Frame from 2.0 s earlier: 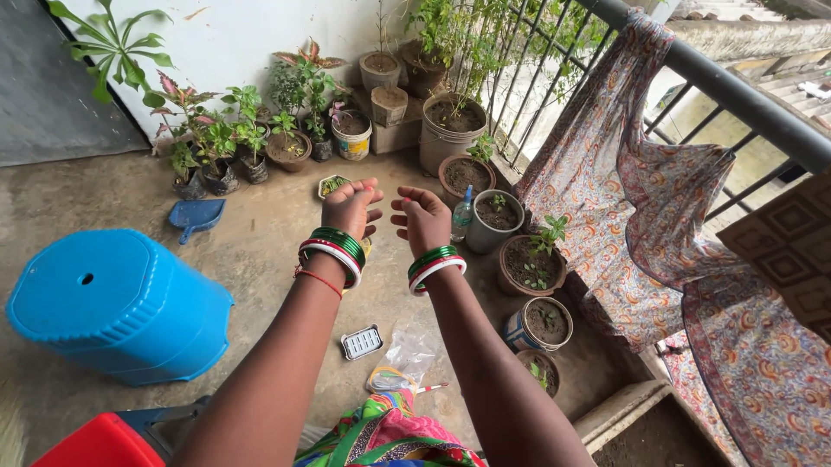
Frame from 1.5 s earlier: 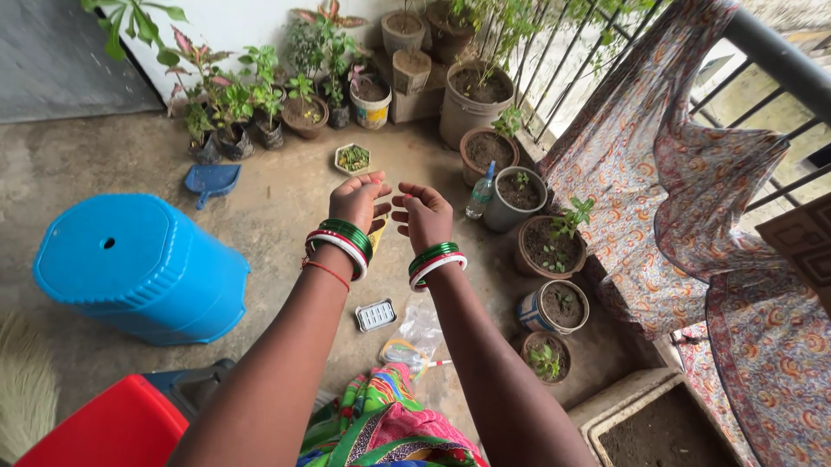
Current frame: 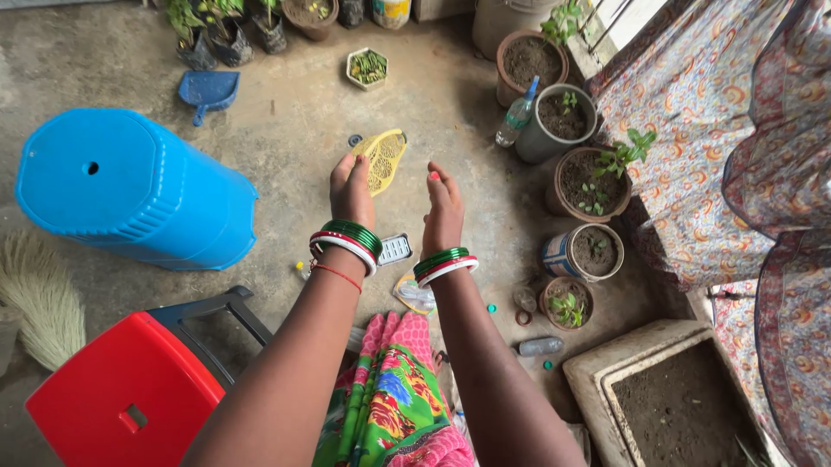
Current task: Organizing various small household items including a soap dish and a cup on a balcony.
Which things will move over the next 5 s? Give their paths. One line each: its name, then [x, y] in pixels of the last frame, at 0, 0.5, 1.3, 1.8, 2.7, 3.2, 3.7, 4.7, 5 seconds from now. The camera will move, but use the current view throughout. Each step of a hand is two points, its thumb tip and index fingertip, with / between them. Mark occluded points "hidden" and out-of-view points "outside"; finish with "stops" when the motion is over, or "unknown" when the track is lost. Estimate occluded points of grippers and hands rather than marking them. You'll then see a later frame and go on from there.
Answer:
left hand: [358, 157]/[353, 153] [372, 178]/[362, 175] [378, 225]/[376, 221] [377, 241]/[378, 238] [377, 247]/[377, 246] [380, 251]/[375, 249] [381, 250]/[371, 245] [383, 254]/[377, 248] [379, 258]/[369, 247]
right hand: [435, 178]/[432, 163] [444, 193]/[439, 182] [434, 223]/[428, 217] [422, 238]/[419, 234] [410, 242]/[407, 238] [398, 247]/[397, 243] [398, 247]/[400, 244] [387, 254]/[390, 247] [387, 254]/[390, 248]

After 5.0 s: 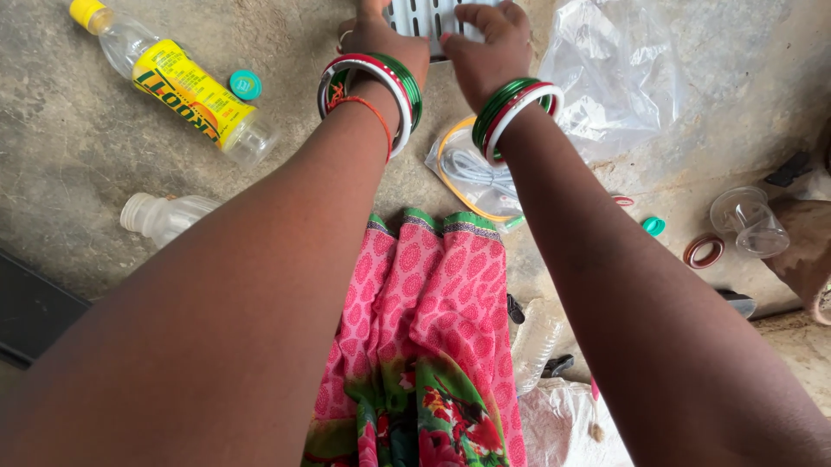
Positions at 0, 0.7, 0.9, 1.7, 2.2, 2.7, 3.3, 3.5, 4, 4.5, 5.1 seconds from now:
light blue slotted soap dish: [434, 18] [432, 24] [431, 24] [430, 34] [449, 67] [428, 104] [428, 125] [437, 132] [420, 136] [378, 162] [378, 198]
left hand: [420, 49]/outside [394, 71]/[365, 11] [392, 75]/[365, 15] [380, 78]/[355, 49] [399, 105]/[362, 82] [368, 86]/[326, 96] [317, 57]/[340, 107] [333, 55]/[362, 98] [316, 110]/[346, 119] [230, 144]/[297, 159] [141, 268]/[222, 226]
right hand: [448, 37]/[461, 10] [474, 41]/[494, 9] [477, 41]/[495, 6] [490, 57]/outside [517, 83]/[570, 31] [512, 93]/[533, 65] [527, 119]/[518, 96] [545, 124]/[514, 148] [524, 134]/[504, 133] [505, 192]/[493, 156] [556, 251]/[528, 209]

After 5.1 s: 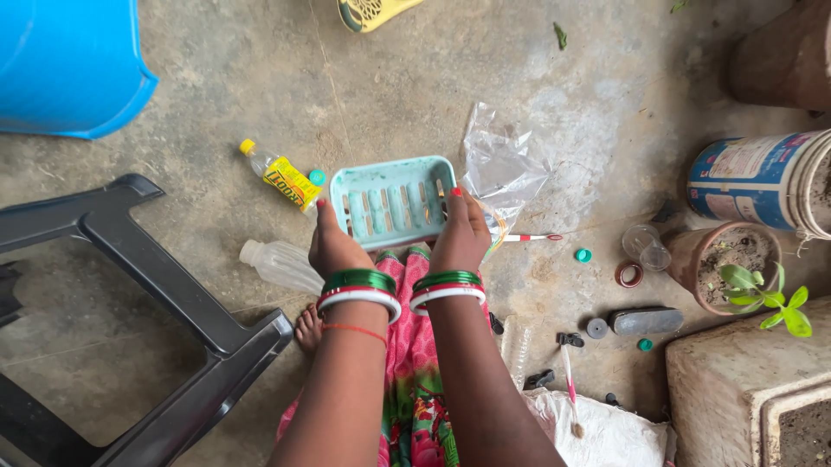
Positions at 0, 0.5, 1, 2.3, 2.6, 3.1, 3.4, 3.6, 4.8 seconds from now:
light blue slotted soap dish: [393, 202] [407, 220] [455, 195] hidden hidden hidden hidden hidden hidden
left hand: [318, 200]/[337, 196] [326, 216]/[324, 209] [255, 224]/[316, 161] unknown
right hand: [458, 193]/[451, 184] [491, 213]/[486, 195] [601, 187]/[579, 165] unknown

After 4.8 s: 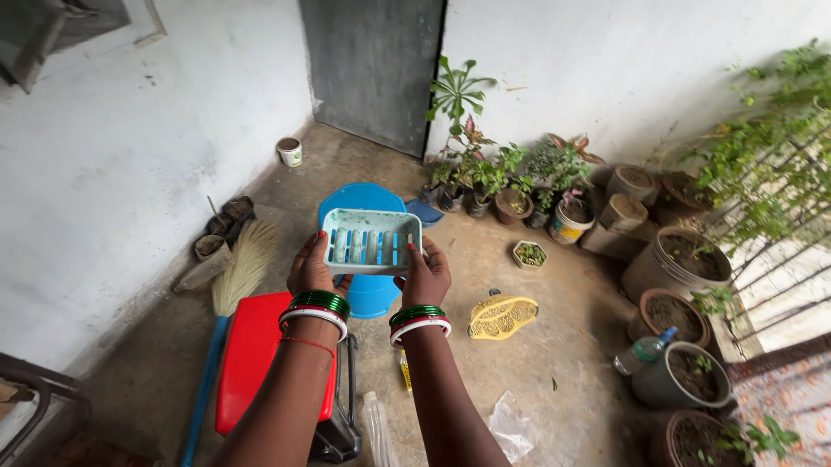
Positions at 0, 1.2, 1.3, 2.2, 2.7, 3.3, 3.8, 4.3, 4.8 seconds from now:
light blue slotted soap dish: [370, 241] [305, 253] [280, 265] outside outside outside outside outside hidden
left hand: [321, 233]/[318, 234] [253, 265]/[243, 271] [224, 282]/[215, 288] outside outside outside outside unknown
right hand: [414, 245]/[418, 239] [350, 238]/[349, 230] [328, 247]/[325, 246] outside outside outside outside outside unknown

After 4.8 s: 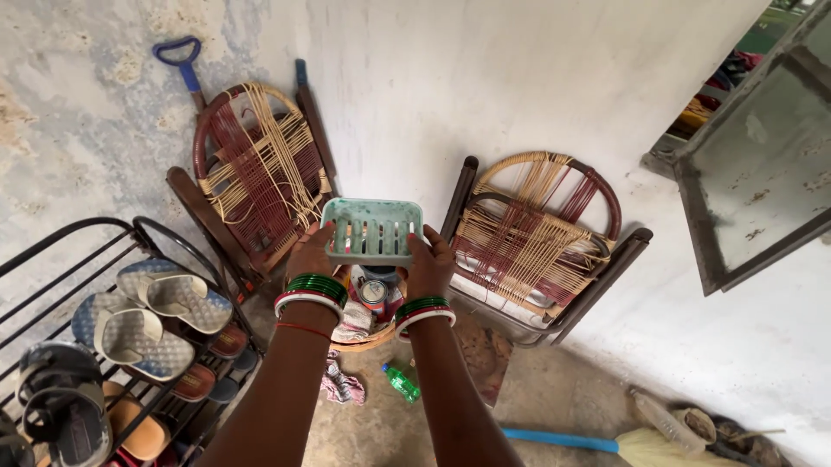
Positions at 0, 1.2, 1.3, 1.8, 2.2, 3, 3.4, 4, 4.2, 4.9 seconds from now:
light blue slotted soap dish: [371, 231] [322, 175] [325, 166] [335, 152] [337, 144] [346, 143] [349, 161] [342, 166] [340, 160] [363, 142]
left hand: [327, 225]/[321, 228] [285, 177]/[275, 176] [289, 167]/[278, 168] [302, 153]/[290, 157] [303, 145]/[294, 147] [313, 135]/[308, 135] [318, 155]/[313, 155] [307, 155]/[304, 154] [306, 150]/[303, 151] [332, 136]/[324, 138]
right hand: [412, 237]/[421, 227] [360, 170]/[364, 164] [362, 159]/[365, 156] [367, 144]/[370, 141] [369, 137]/[372, 135] [377, 145]/[385, 144] [376, 160]/[384, 159] [375, 172]/[384, 169] [372, 165]/[381, 161] [393, 140]/[398, 137]

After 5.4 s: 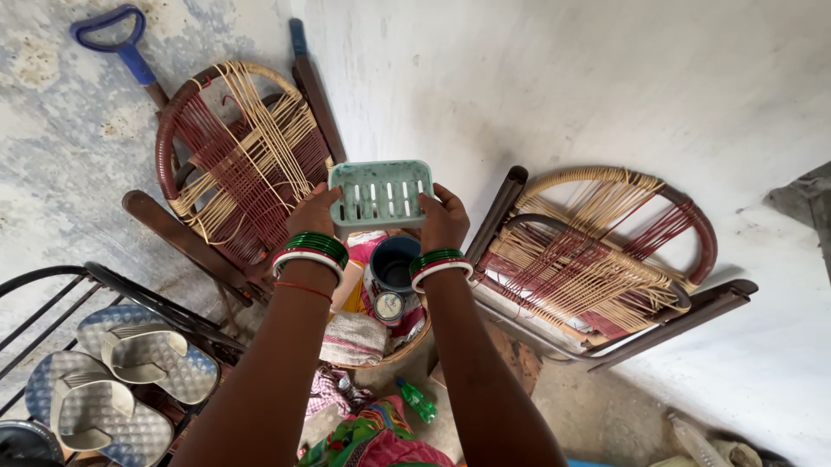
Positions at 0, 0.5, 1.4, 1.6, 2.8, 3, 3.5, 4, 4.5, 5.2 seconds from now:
light blue slotted soap dish: [380, 195] [357, 223] [355, 277] [354, 289] [350, 333] [353, 338] stops
left hand: [334, 188]/[326, 183] [312, 217]/[309, 209] [317, 275]/[313, 268] [319, 286]/[316, 281] [328, 331]/[324, 326] [334, 336]/[327, 331] [340, 338]/[335, 334] [339, 335]/[337, 339] [351, 345]/[344, 347] [348, 343]/[337, 339]
right hand: [424, 195]/[433, 185] [397, 226]/[405, 215] [388, 284]/[394, 271] [385, 296]/[391, 283] [374, 340]/[377, 328] [376, 345]/[379, 333] [376, 350]/[381, 337] [376, 340]/[379, 334] [373, 337]/[374, 333] [373, 341]/[377, 325]

